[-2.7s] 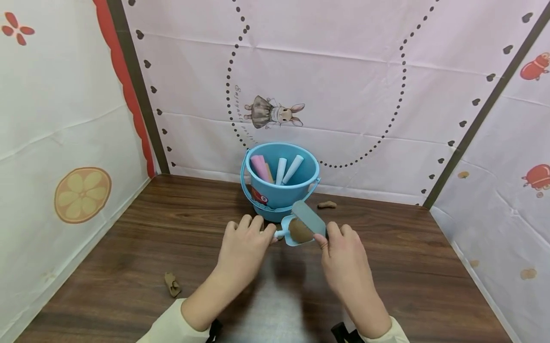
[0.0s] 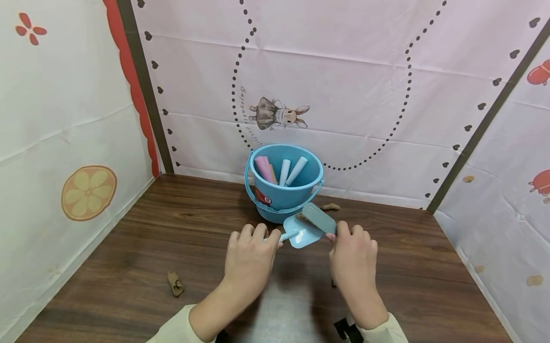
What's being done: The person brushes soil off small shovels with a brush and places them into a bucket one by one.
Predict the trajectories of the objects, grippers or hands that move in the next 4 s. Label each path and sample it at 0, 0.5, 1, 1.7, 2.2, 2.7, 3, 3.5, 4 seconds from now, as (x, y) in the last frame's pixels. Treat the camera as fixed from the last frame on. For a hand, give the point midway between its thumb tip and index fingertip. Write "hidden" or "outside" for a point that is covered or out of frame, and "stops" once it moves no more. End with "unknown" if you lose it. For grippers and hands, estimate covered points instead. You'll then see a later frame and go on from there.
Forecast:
grey-blue brush: (322, 221) (302, 233) (332, 218) (322, 221) (307, 228) (305, 230) (321, 220) (310, 225) (304, 228)
right hand: (320, 234) (299, 243) (323, 231) (315, 234) (304, 241) (304, 242) (314, 237) (306, 240) (304, 240)

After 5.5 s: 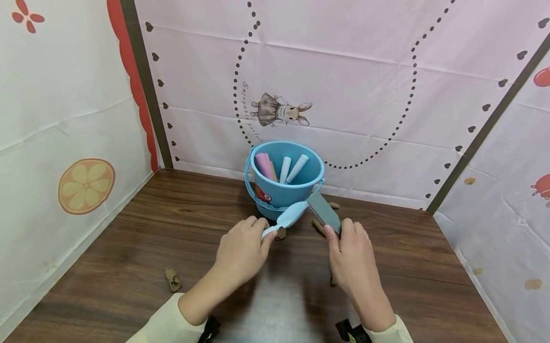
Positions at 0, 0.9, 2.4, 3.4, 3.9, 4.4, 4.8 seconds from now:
small light blue shovel: (280, 224) (285, 240) stops
grey-blue brush: (327, 214) (306, 227) (325, 218) (305, 227) (324, 216) (333, 212) (312, 219)
left hand: (262, 233) (274, 243) stops
right hand: (321, 232) (303, 240) (319, 235) (305, 239) (317, 234) (322, 232) (308, 236)

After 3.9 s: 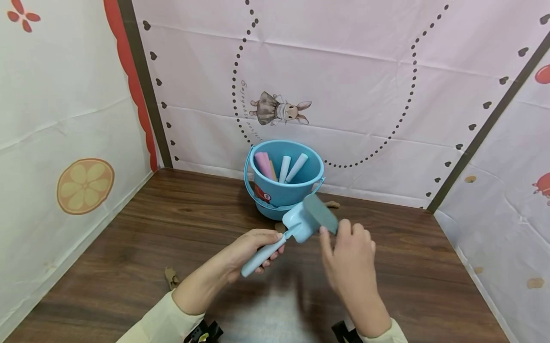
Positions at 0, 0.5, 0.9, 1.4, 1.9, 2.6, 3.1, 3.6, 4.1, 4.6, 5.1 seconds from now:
small light blue shovel: (285, 236) (286, 238) (285, 237) (285, 237) (283, 233) (279, 165) (284, 174) (278, 173) (271, 171) (263, 170) (263, 170)
grey-blue brush: (323, 215) (332, 211) (311, 219) (337, 209) (338, 210) (338, 211) (338, 209) (337, 211) (335, 212) (332, 211) hidden
left hand: (272, 243) (272, 243) (271, 243) (271, 243) (270, 239) (257, 171) (264, 168) (267, 171) (269, 169) (262, 182) unknown
right hand: (316, 234) (321, 232) (308, 235) (331, 228) (331, 228) (331, 228) (331, 228) (330, 228) stops

